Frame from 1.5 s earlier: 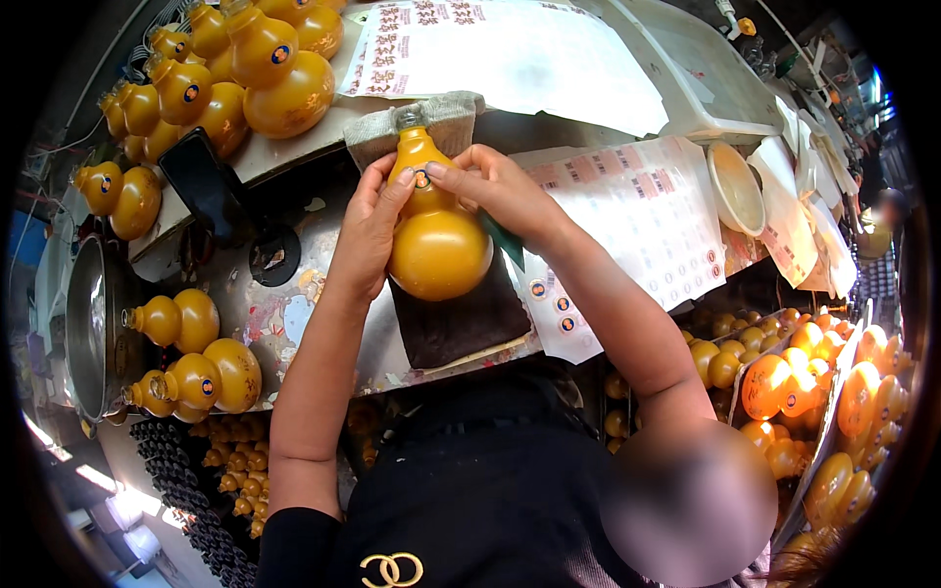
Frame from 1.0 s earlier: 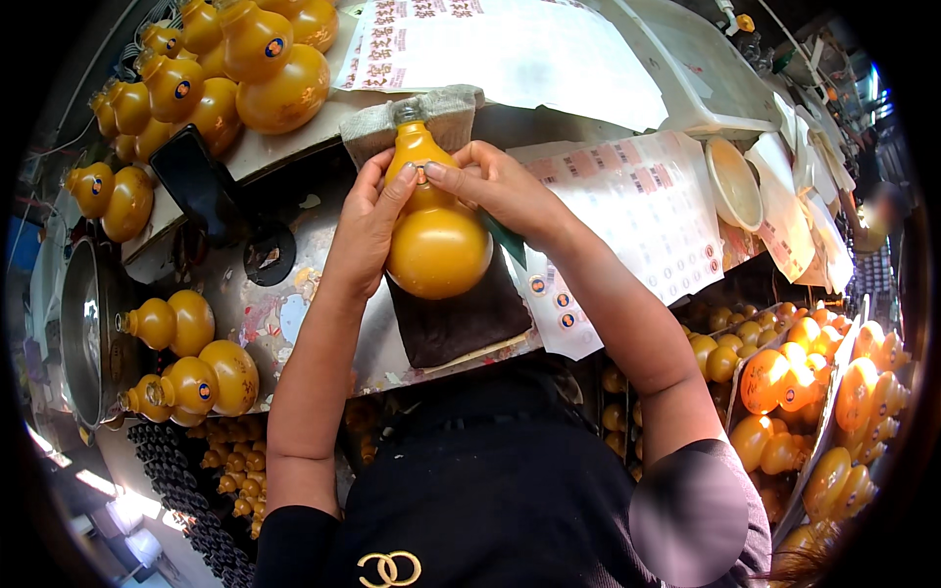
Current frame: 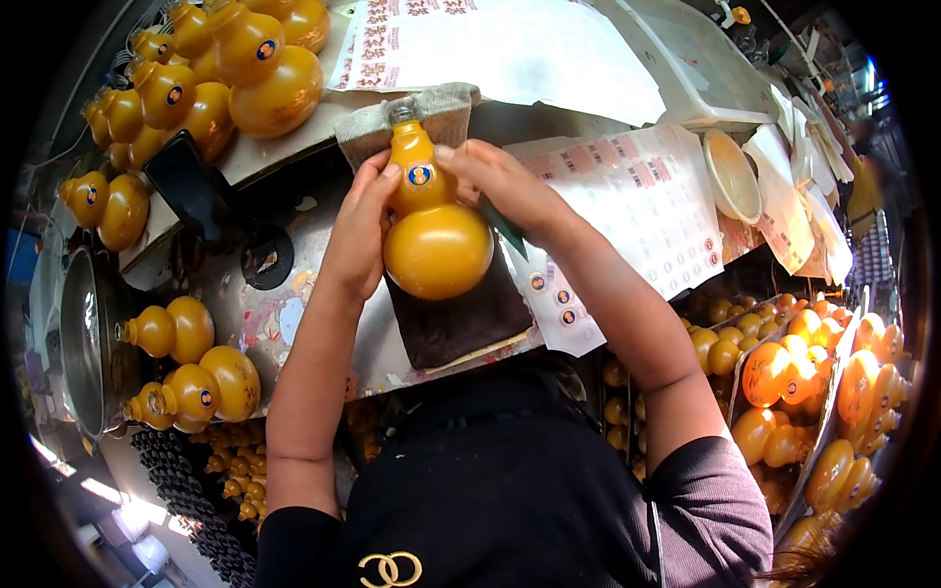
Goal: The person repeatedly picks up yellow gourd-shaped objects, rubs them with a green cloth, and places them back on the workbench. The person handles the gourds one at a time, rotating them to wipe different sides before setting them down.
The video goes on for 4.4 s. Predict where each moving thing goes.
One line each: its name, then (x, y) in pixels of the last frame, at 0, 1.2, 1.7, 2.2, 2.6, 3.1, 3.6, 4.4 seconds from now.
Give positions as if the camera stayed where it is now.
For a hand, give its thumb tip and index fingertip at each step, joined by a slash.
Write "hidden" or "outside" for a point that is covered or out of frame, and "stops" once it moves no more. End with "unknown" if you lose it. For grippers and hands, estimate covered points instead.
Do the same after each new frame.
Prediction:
green wiping pad: (507, 231) (514, 242) (509, 241) (503, 243) (502, 242) (512, 245) (518, 217) (452, 161)
left hand: (393, 160)/(411, 152) (402, 177)/(407, 157) (402, 169)/(416, 155) (400, 155)/(419, 158) (391, 157)/(420, 159) (402, 167)/(415, 158) (391, 165)/(413, 156) (399, 159)/(420, 154)
right hand: (436, 158)/(445, 179) (435, 181)/(441, 179) (431, 165)/(438, 178) (422, 155)/(444, 178) (428, 152)/(447, 182) (421, 179)/(445, 179) (482, 139)/(464, 171) (443, 164)/(466, 133)

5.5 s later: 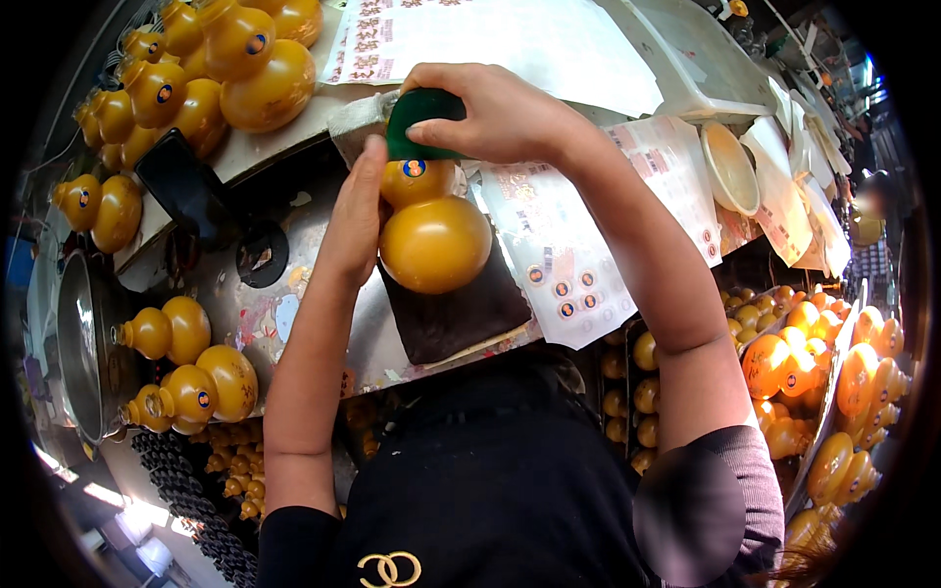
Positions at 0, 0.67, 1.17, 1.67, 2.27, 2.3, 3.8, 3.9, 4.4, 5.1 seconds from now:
green wiping pad: (422, 122) (443, 176) (447, 177) (454, 179) (437, 190) (433, 189) (572, 231) (561, 251) (637, 303) (659, 332)
left hand: (379, 141)/(419, 147) (386, 148)/(413, 150) (405, 167)/(414, 152) (402, 170)/(416, 148) (376, 185)/(408, 142) (374, 184)/(406, 142) (391, 125)/(415, 137) (378, 128)/(405, 143) (313, 200)/(336, 181) (345, 249)/(354, 219)
right hand: (418, 128)/(412, 97) (464, 192)/(453, 188) (468, 193)/(459, 191) (473, 197)/(465, 193) (463, 206)/(428, 192) (460, 204)/(426, 190) (557, 172)/(553, 181) (544, 200)/(534, 189) (636, 263)/(614, 243) (668, 292)/(665, 296)

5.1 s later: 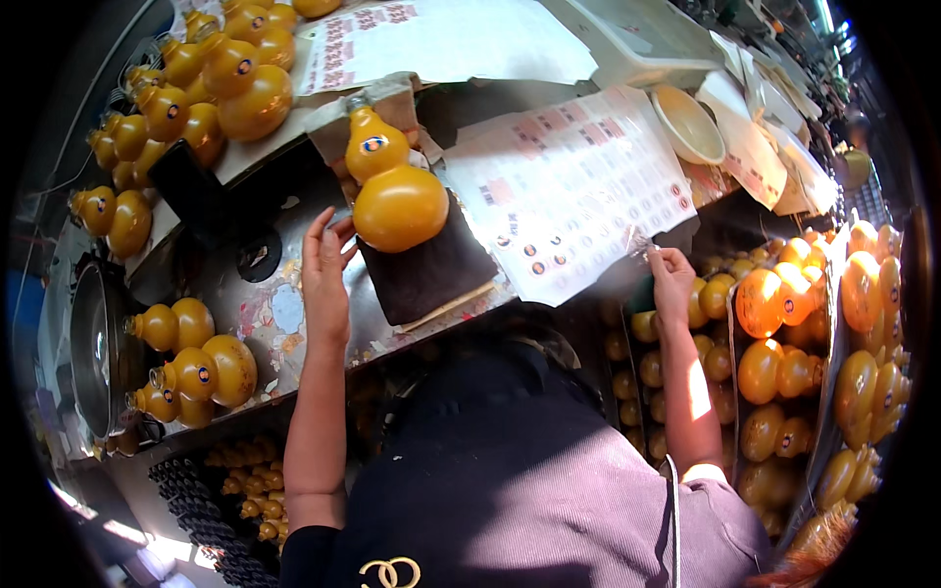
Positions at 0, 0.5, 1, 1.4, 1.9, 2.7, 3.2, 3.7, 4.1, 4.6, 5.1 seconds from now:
green wiping pad: (644, 291) (493, 263) (482, 242) (488, 249) (483, 248) (485, 258) (485, 260) (484, 260) (483, 260) (473, 211) (452, 232)
clear decal with gold pattern: (637, 241) (405, 230) (395, 208) (396, 209) (400, 207) (398, 206) (396, 206) (395, 205) (396, 205) hidden hidden
left hand: (325, 229)/(335, 209) (329, 221)/(332, 195) (382, 216)/(356, 185) (366, 217)/(361, 189) (378, 221)/(360, 187) (387, 234)/(358, 187) (386, 232)/(359, 186) unknown
right hand: (644, 249)/(643, 255) (426, 212)/(433, 212) (427, 190)/(439, 190) (429, 187)/(431, 191) (424, 197)/(431, 188) (427, 210)/(427, 187) (427, 212)/(427, 187) (423, 204)/(428, 188) (422, 199)/(427, 188) (487, 186)/(473, 188) (457, 231)/(474, 221)

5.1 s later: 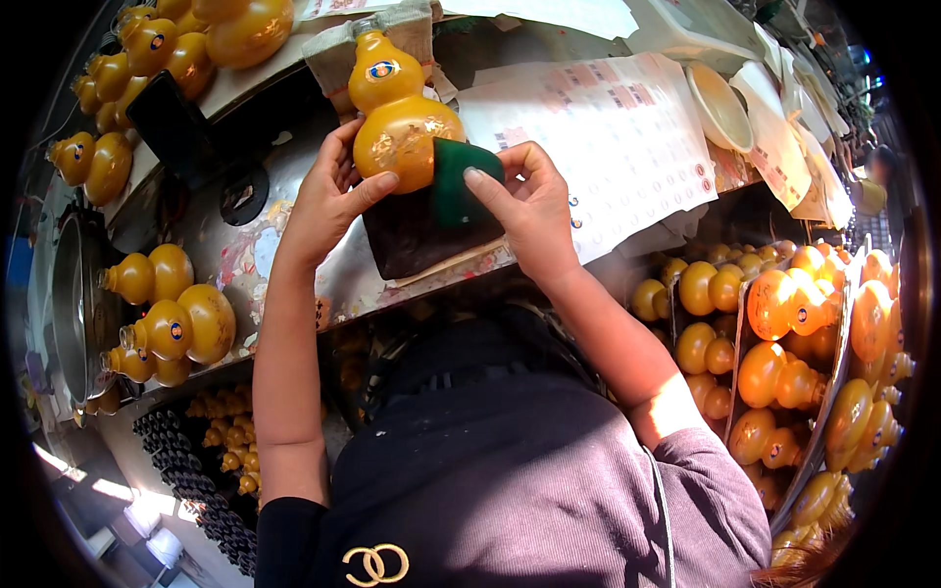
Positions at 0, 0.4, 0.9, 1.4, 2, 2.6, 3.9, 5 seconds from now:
green wiping pad: (463, 179) (498, 176) (398, 243) (490, 186) (486, 180) (490, 180) (485, 109) (469, 126)
left hand: (396, 174)/(369, 122) (379, 159)/(366, 122) (368, 153)/(367, 122) (383, 141)/(368, 116) (342, 140)/(364, 120) (363, 132)/(370, 115) (335, 121)/(361, 107) (345, 115)/(361, 98)
right hand: (470, 179)/(490, 169) (498, 168)/(515, 160) (413, 246)/(401, 227) (441, 120)/(451, 125) (447, 109)/(432, 129) (434, 109)/(419, 127) (479, 108)/(483, 93) (466, 118)/(480, 109)

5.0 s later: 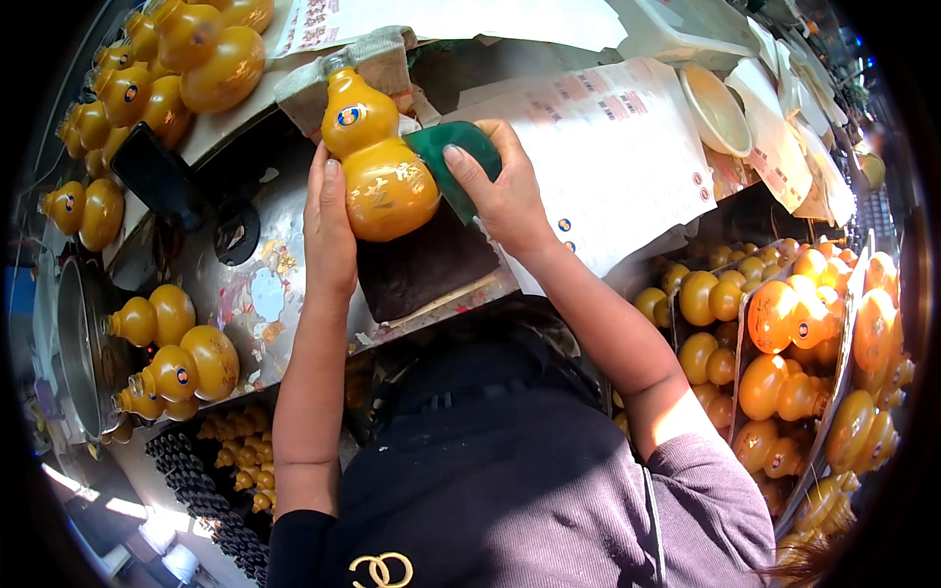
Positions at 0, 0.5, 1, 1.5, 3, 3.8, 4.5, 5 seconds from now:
green wiping pad: (451, 160) (465, 169) (465, 182) (477, 185) (331, 134) (409, 147) (446, 150) (413, 196)
left hand: (323, 160)/(341, 135) (311, 159)/(347, 136) (319, 156)/(360, 138) (327, 143)/(364, 136) (309, 189)/(331, 162) (345, 173)/(336, 140) (316, 175)/(336, 144) (341, 189)/(323, 141)
right hand: (447, 154)/(463, 139) (459, 168)/(484, 146) (444, 187)/(487, 163) (464, 196)/(495, 167) (338, 140)/(307, 110) (409, 151)/(416, 103) (444, 149)/(470, 123) (403, 215)/(430, 160)

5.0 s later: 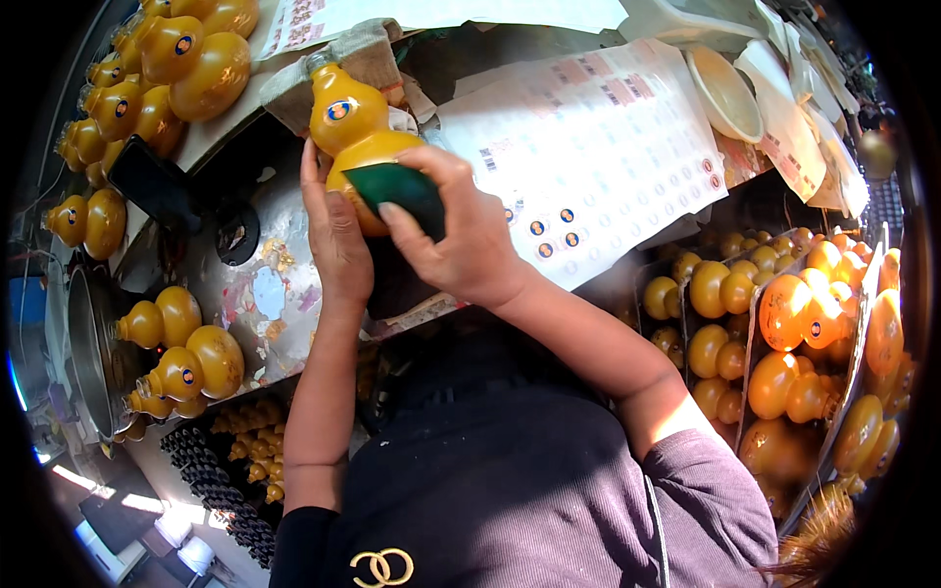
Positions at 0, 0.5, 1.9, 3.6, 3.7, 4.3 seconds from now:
yellow gourd-shaped bottle: (366, 151) (369, 151) (378, 181) (350, 442) (353, 442) (349, 455)
green wiping pad: (400, 194) (464, 176) (508, 246) (393, 395) (389, 393) (341, 437)
left hand: (326, 191)/(313, 140) (322, 184)/(322, 138) (310, 86)/(353, 73) (345, 448)/(335, 448) (347, 452)/(338, 451) (344, 458)/(341, 462)
right hand: (391, 213)/(414, 156) (454, 179)/(488, 141) (446, 156)/(451, 154) (320, 357)/(304, 328) (318, 357)/(303, 328) (279, 404)/(278, 373)

